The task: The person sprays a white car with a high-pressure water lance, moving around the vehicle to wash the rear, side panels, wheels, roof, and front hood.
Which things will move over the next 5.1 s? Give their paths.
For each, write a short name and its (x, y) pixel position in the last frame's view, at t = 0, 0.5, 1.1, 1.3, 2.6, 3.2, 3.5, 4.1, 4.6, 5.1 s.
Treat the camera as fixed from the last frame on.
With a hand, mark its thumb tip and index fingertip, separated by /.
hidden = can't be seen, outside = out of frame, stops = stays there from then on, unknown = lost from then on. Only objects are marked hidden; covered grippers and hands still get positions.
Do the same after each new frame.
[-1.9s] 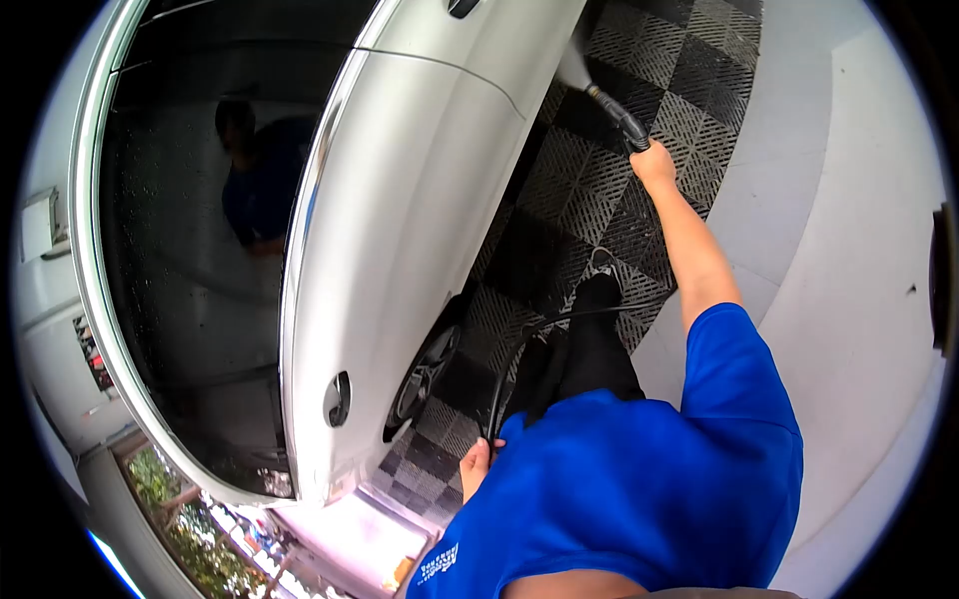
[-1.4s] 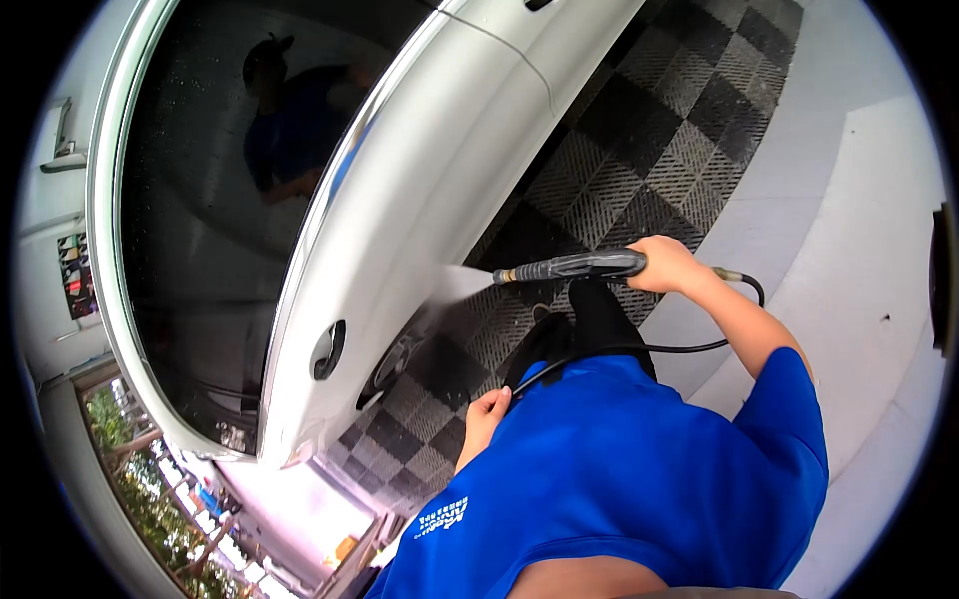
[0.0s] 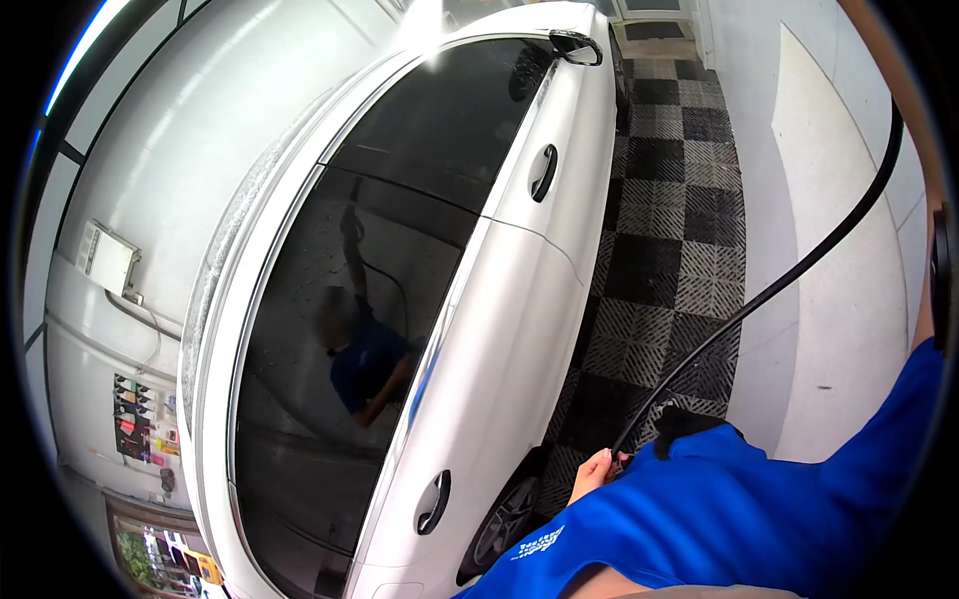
black pressure washer spray gun: hidden hidden (675, 17) (634, 83) (706, 143) (697, 122) (707, 147) (685, 136) (661, 163) (657, 187)
black pressure hose: hidden hidden (732, 306) (706, 307) (687, 366) (701, 295) (716, 289) (667, 266) (649, 286) (663, 311)

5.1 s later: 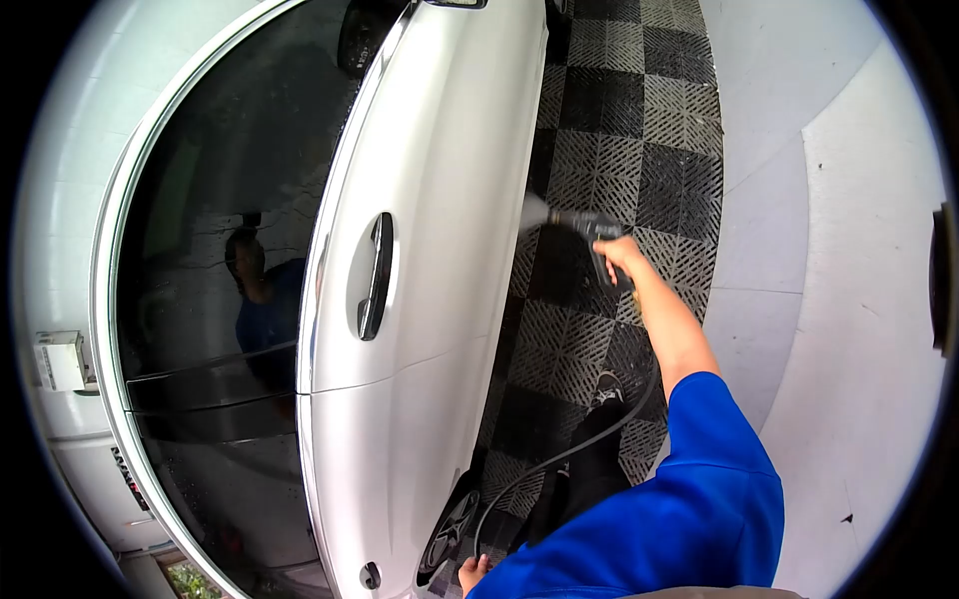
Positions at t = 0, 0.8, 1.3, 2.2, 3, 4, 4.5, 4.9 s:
black pressure washer spray gun: (593, 226) (582, 268) (563, 479) outside hidden outside outside outside
black pressure hose: (565, 454) (533, 488) (520, 587) outside outside outside outside outside
left hand: (485, 554)/(485, 561) (453, 556)/(466, 559) (433, 595)/(451, 597) outside outside outside outside outside
right hand: (594, 240)/(603, 255) (596, 300)/(603, 307) (587, 506)/(594, 500) outside outside outside outside outside

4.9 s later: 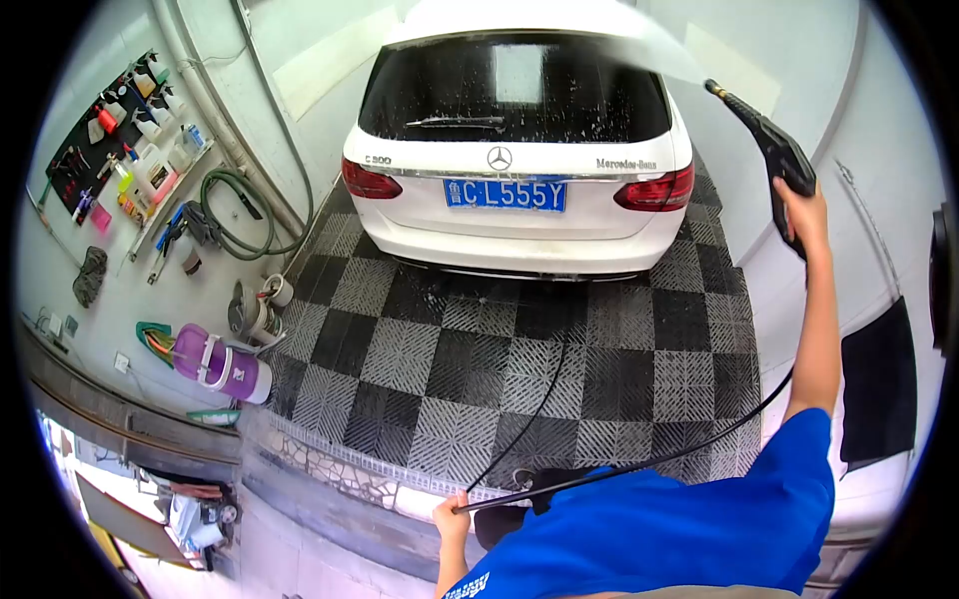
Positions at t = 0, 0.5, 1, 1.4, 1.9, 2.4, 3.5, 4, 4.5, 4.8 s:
black pressure washer spray gun: (775, 144) (535, 36) (347, 90) (515, 7) outside (299, 33) hidden hidden (292, 76) (306, 88)
black pressure hose: (644, 464) (402, 403) (387, 347) (369, 288) (325, 215) (261, 238) hidden hidden (276, 254) (309, 263)
left hand: (463, 482)/(465, 495) (303, 536)/(302, 545) (302, 478)/(303, 485) (306, 390)/(309, 399) (296, 312)/(303, 320) (281, 304)/(282, 315) unknown
right hand: (769, 167)/(783, 175) (508, 60)/(522, 78) (350, 117)/(362, 123) (521, 25)/(529, 35) outside (305, 40)/(314, 38) unknown

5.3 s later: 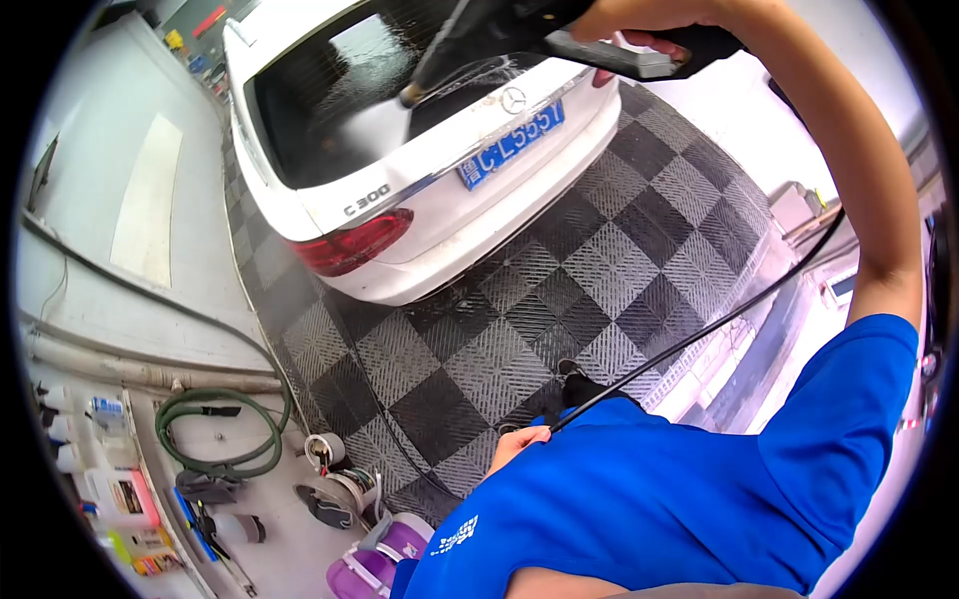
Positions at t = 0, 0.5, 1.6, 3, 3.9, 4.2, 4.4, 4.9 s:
black pressure washer spray gun: (502, 27) (593, 38) (764, 34) (723, 124) (658, 209) (705, 179) (731, 174) (596, 389)
black pressure hose: (719, 322) (748, 371) (699, 330) (650, 336) (651, 362) (660, 354) (651, 356) (588, 421)
left hand: (547, 430)/(553, 432) (558, 434)/(561, 438) (545, 428)/(554, 427) (546, 420)/(551, 419) (558, 414)/(561, 418) (558, 411)/(558, 423) (554, 417)/(554, 429) (555, 439)/(557, 434)
right hand: (586, 36)/(603, 34) (682, 70)/(705, 72) (772, 50)/(780, 54) (733, 162)/(740, 171) (683, 245)/(688, 238) (719, 214)/(723, 221) (739, 214)/(745, 221) (658, 391)/(667, 378)

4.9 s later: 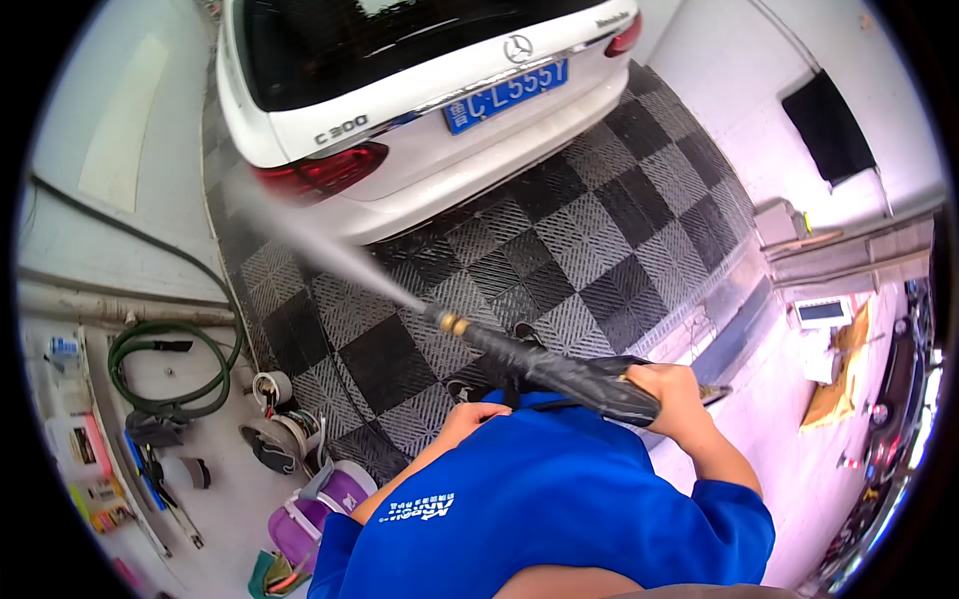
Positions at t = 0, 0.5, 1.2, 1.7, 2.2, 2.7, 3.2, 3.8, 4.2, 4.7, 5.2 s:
black pressure washer spray gun: (562, 373) (685, 215) (601, 291) (717, 184) (678, 161) (666, 157) (596, 212) (545, 288) (474, 337) (332, 261) (275, 295)
black pressure hose: (547, 404) (630, 375) (621, 392) (635, 318) (629, 300) (607, 270) (600, 318) (493, 396) (407, 422) (299, 368) (245, 355)
left hand: (508, 416)/(511, 410) (512, 400)/(517, 398) (516, 405)/(519, 397) (525, 370)/(526, 363) (521, 372)/(520, 363) (531, 360)/(536, 369) (528, 375)/(528, 372) (432, 442)/(437, 433) (360, 448)/(366, 441) (275, 395)/(283, 396) (222, 364)/(229, 363)
right hand: (628, 386)/(640, 375) (708, 259)/(714, 256) (648, 312)/(650, 301) (721, 209)/(721, 216) (685, 184)/(687, 193) (666, 176)/(667, 185) (623, 226)/(626, 227) (584, 312)/(590, 304) (513, 370)/(521, 365) (357, 327)/(360, 326) (284, 344)/(284, 342)

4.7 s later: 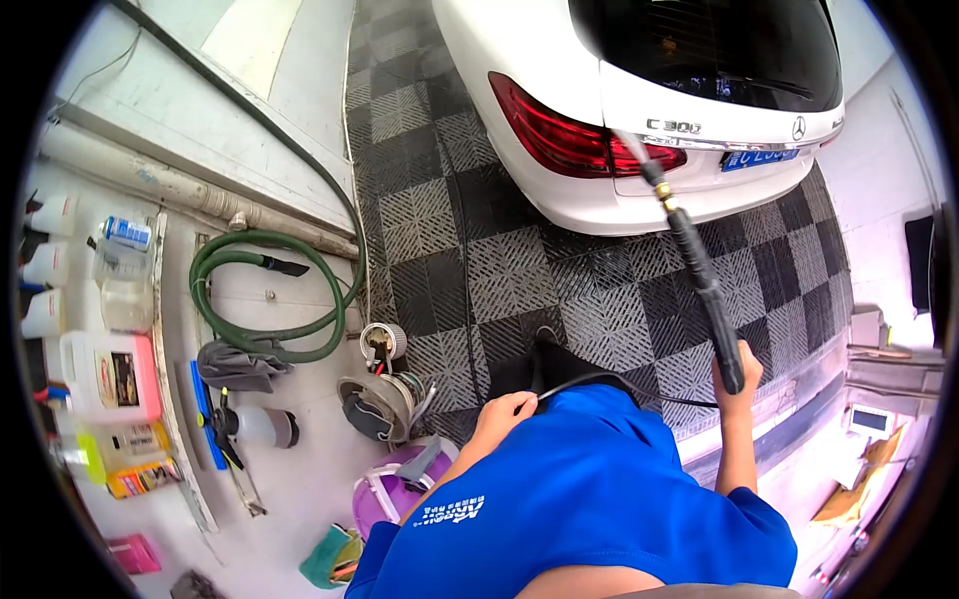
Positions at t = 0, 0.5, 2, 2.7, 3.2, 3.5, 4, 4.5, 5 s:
black pressure washer spray gun: (701, 277) (590, 281) (574, 97) hidden hidden hidden hidden hidden hidden
black pressure hose: (607, 376) (504, 339) (443, 211) (310, 40) (328, 15) outside outside outside outside
left hand: (537, 398)/(536, 397) (441, 336)/(444, 335) (397, 209)/(409, 215) (336, 117)/(346, 122) (338, 86)/(343, 93) (353, 53)/(354, 59) (369, 10)/(363, 21) (345, 10)/(340, 19) (325, 9)/(320, 17)
right hand: (719, 353)/(725, 354) (605, 347)/(612, 346) (544, 170)/(553, 176) unknown

